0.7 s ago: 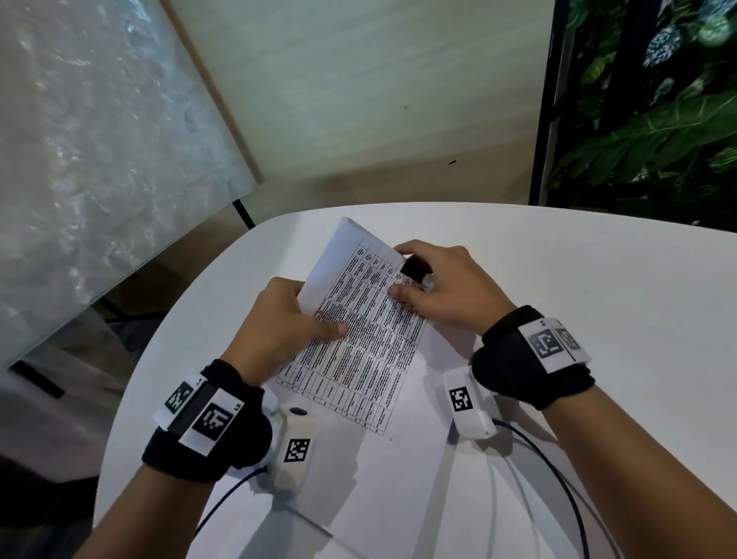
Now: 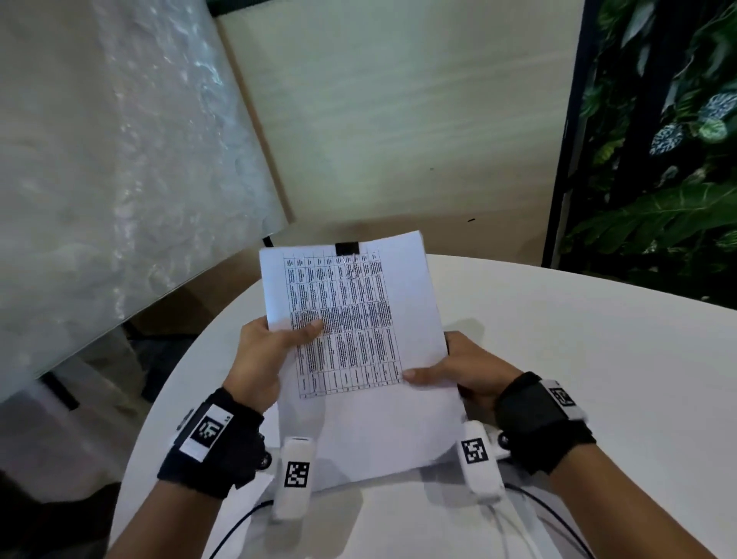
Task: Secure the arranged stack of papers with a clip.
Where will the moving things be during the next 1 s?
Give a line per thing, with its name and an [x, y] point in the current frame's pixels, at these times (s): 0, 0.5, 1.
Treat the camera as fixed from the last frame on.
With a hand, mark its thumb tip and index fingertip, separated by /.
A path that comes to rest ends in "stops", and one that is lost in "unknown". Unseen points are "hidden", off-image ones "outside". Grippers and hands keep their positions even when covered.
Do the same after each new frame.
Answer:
stack of printed papers: [360, 357] [358, 347] [361, 310]
black binder clip: [347, 249] [362, 256] [360, 264]
left hand: [320, 327]/[317, 311] [319, 395]/[323, 375] [336, 332]/[308, 323]
right hand: [407, 384]/[395, 358] [402, 409]/[394, 391] [396, 321]/[418, 323]

